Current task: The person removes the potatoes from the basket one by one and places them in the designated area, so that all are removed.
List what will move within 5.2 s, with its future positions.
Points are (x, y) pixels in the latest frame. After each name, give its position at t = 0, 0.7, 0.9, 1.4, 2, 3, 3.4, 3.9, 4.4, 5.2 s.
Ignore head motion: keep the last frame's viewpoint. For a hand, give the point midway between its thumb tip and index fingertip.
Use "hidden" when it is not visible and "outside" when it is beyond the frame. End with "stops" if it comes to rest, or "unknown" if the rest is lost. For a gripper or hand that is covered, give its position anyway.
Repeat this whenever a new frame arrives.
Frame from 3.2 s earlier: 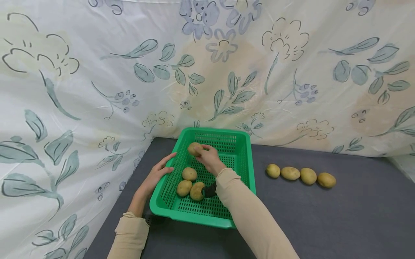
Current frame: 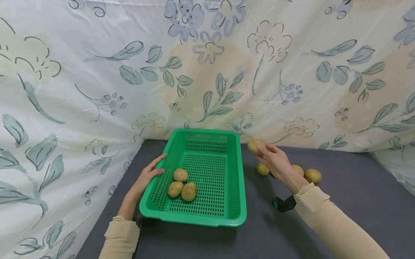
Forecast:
oval brown potato: (256, 147) (264, 171) (264, 174) (263, 181) stops
right hand: (263, 144) (268, 168) (270, 172) (268, 177) (267, 179) (269, 175) (279, 171) (289, 166) (288, 155) (274, 131)

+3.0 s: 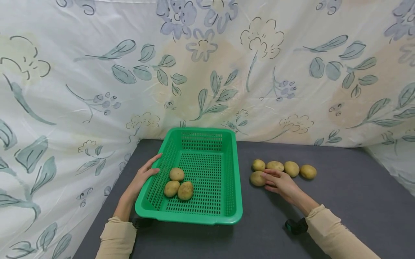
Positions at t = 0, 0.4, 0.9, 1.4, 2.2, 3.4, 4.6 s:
right hand: (265, 172) (274, 168) (284, 163) (283, 152) (268, 128) (235, 127) (211, 132)

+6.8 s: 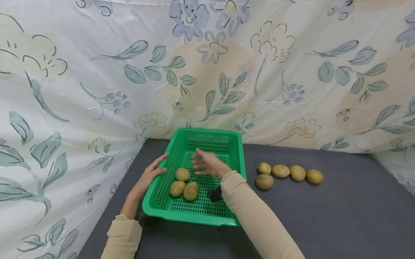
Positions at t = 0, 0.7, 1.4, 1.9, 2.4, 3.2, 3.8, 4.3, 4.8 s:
large blotchy yellow potato: (191, 191) (191, 191) (191, 191) (191, 192) (192, 194) (195, 186) (193, 179) (191, 170) (200, 160)
right hand: (195, 154) (189, 172) (189, 192) (189, 195) (190, 196) (193, 185) (192, 179) (190, 169) (198, 159)

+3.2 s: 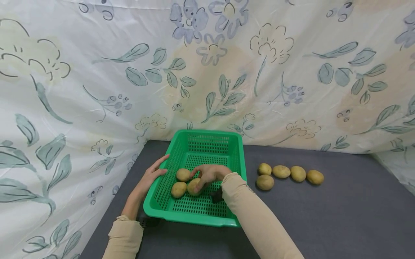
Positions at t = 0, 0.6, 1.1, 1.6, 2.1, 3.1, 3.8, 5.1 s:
large blotchy yellow potato: (195, 187) (193, 179) (191, 171) (200, 161) (215, 153) (247, 148) (265, 155) (286, 185)
right hand: (193, 186) (192, 180) (190, 170) (198, 160) (212, 151) (246, 143) (266, 150) (287, 180)

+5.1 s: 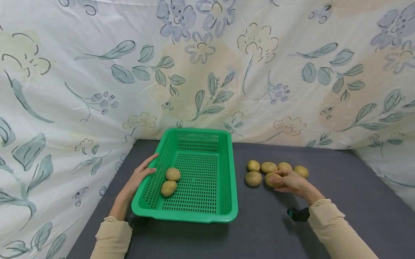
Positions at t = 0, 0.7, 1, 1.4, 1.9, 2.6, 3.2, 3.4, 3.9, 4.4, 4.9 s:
right hand: (274, 176) (268, 178) (268, 179) (268, 179) (271, 176) (281, 172) (293, 159) (293, 155) (285, 143) (267, 133) (247, 130)

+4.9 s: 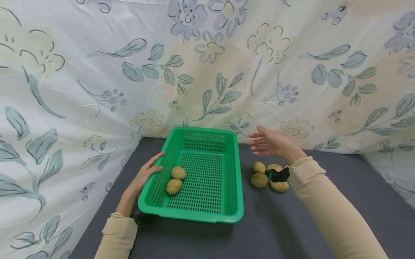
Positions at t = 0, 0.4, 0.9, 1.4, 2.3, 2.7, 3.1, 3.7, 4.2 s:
right hand: (255, 131) (239, 133) (222, 136) (211, 139) (198, 148) (189, 155) (184, 160) (176, 168) (175, 174)

